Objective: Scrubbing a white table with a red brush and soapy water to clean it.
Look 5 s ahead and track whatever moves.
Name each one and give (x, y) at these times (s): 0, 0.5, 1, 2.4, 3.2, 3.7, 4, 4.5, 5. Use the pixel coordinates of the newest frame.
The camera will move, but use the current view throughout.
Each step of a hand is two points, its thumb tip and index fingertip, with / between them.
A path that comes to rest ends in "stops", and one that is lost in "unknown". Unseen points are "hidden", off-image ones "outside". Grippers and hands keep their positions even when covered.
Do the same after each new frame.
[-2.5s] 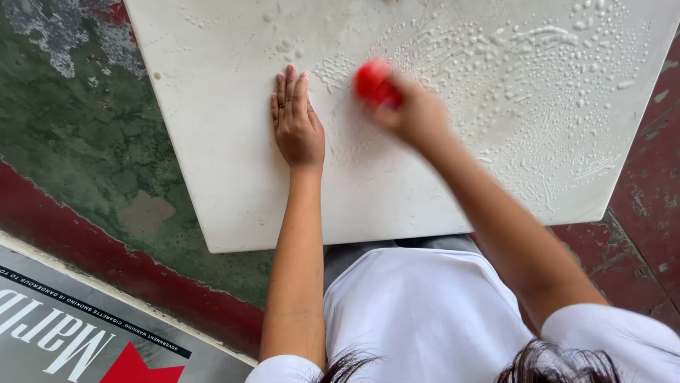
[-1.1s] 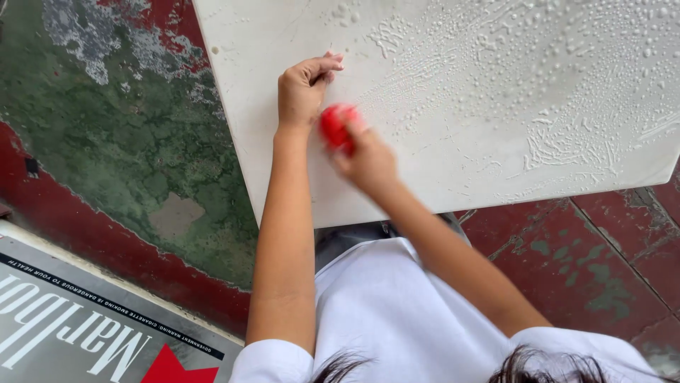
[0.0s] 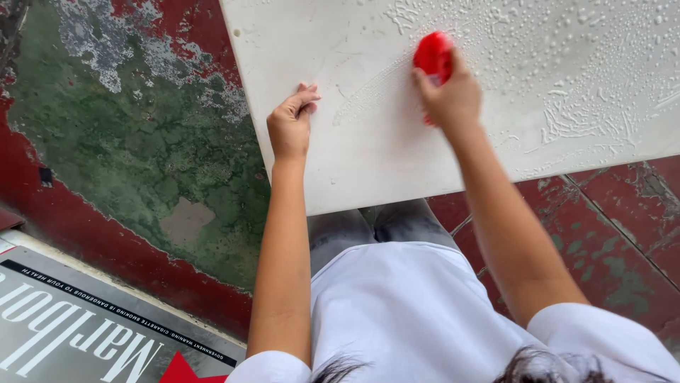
red scrub brush: (432, 66) (346, 113) (363, 99) (406, 116) (367, 194) (363, 198) (359, 194) (349, 190) (290, 180)
left hand: (311, 106)/(318, 96) (312, 104)/(320, 92) (308, 101)/(320, 89) (355, 182)/(371, 156) (300, 137)/(303, 100) (304, 135)/(306, 99) (303, 134)/(306, 100) (302, 145)/(307, 102) (305, 153)/(313, 102)
right hand: (404, 78)/(427, 52) (335, 133)/(349, 97) (351, 117)/(372, 84) (393, 133)/(432, 101) (347, 194)/(375, 181) (347, 192)/(378, 181) (343, 190)/(373, 180) (329, 185)/(361, 178) (271, 183)/(303, 166)

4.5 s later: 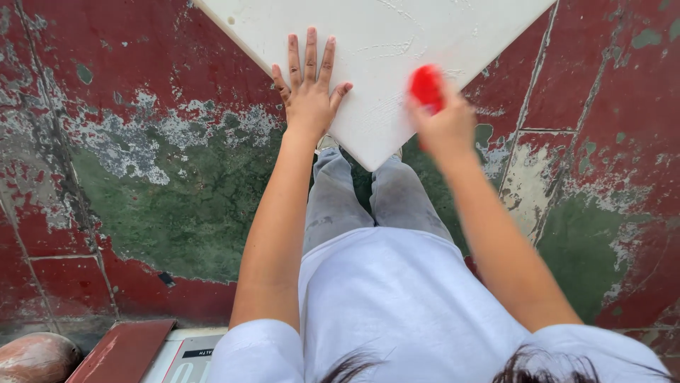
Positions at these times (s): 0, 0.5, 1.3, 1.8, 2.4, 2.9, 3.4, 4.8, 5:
red scrub brush: (427, 90) (364, 123) (382, 138) (382, 132) (427, 81) (382, 131) (388, 123) (412, 139) (411, 144)
left hand: (352, 86)/(332, 41) (358, 94)/(336, 38) (359, 93)/(338, 35) (357, 89)/(339, 34) (359, 88)/(339, 32) (361, 90)/(339, 30) (365, 87)/(341, 27) (366, 89)/(348, 43) (370, 120)/(355, 79)
right hand: (405, 99)/(431, 72) (350, 136)/(368, 102) (368, 140)/(390, 106) (367, 145)/(389, 113) (407, 88)/(435, 62) (369, 144)/(389, 110) (371, 136)/(389, 105) (392, 157)/(416, 127) (396, 154)/(406, 128)

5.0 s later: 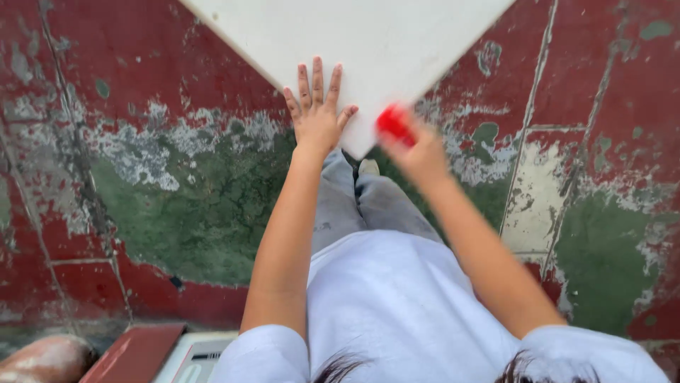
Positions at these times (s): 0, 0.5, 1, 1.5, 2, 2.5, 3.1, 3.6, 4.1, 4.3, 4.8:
red scrub brush: (395, 127) (438, 118) (381, 168) (268, 125) outside outside outside outside outside outside outside
left hand: (357, 108)/(339, 66) (358, 120)/(343, 87) (336, 165)/(332, 150) (228, 108)/(237, 93) outside outside outside outside outside outside outside
right hand: (380, 137)/(390, 111) (421, 130)/(449, 92) (372, 160)/(370, 138) (247, 120)/(254, 101) outside outside outside outside outside outside outside

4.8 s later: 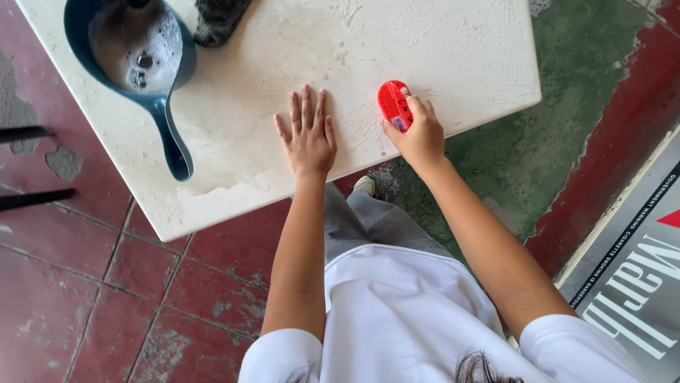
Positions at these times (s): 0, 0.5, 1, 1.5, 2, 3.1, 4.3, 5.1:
red scrub brush: (395, 106) (359, 103) (344, 84) (346, 78) (341, 76) (349, 89) (395, 26) (386, 36)
left hand: (326, 119)/(319, 91) (327, 111)/(320, 83) (326, 112)/(313, 84) (327, 110)/(315, 79) (325, 103)/(311, 76) (325, 105)/(310, 80) (331, 100)/(317, 74) (360, 61)/(354, 32)
right hand: (385, 123)/(407, 98) (347, 119)/(358, 86) (337, 104)/(345, 72) (344, 100)/(350, 56) (330, 92)/(342, 53) (345, 106)/(350, 70) (374, 37)/(402, 10) (377, 45)/(390, 10)

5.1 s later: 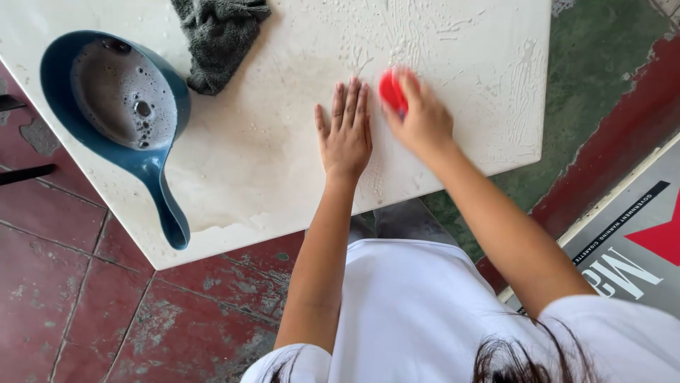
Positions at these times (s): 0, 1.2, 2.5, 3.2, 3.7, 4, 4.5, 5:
red scrub brush: (394, 94) (393, 112) (386, 85) (403, 117) (352, 92) (368, 76) (331, 116) (401, 73)
left hand: (364, 116)/(361, 84) (351, 115)/(359, 86) (351, 109)/(357, 84) (307, 123)/(299, 94) (306, 120)/(299, 90) (303, 122)/(296, 92) (306, 129)/(297, 95) (303, 123)/(297, 93)
right hand: (384, 102)/(401, 67) (383, 136)/(386, 96) (372, 102)/(391, 69) (378, 114)/(408, 93) (355, 79)/(384, 57) (349, 80)/(373, 51) (319, 127)/(334, 91) (381, 66)/(410, 45)

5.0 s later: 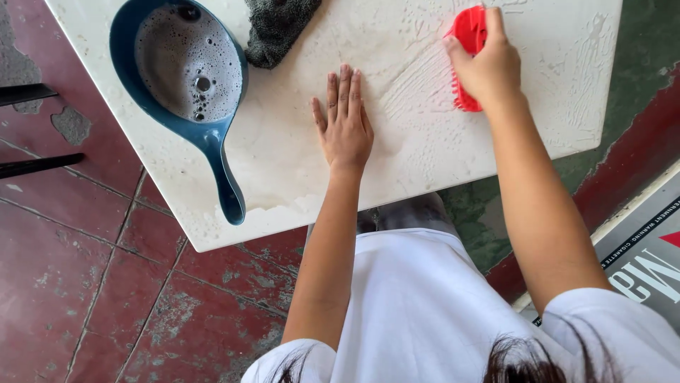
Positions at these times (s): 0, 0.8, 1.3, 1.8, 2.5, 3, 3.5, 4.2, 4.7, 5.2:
red scrub brush: (467, 48) (387, 108) (347, 96) (336, 42) (350, 79) (394, 18) (343, 32) (329, 48) (316, 42) hidden
dark gray cloth: (278, 28) (264, 8) outside stops
left hand: (359, 102)/(355, 71) (323, 35)/outside (285, 52)/(263, 20) (285, 45)/(265, 8) (286, 46)/(266, 7) (288, 45)/(268, 6) (289, 45)/(269, 4) (292, 48)/(267, 7) (298, 53)/(275, 7) (287, 52)/(287, 12)
right hand: (448, 41)/(478, 18) (378, 127)/(396, 77) (344, 122)/(347, 78) (324, 63)/(339, 18) (336, 100)/(350, 59) (364, 37)/(389, 10) (340, 33)/outside (318, 63)/(329, 13) (319, 26)/(336, 11) unknown

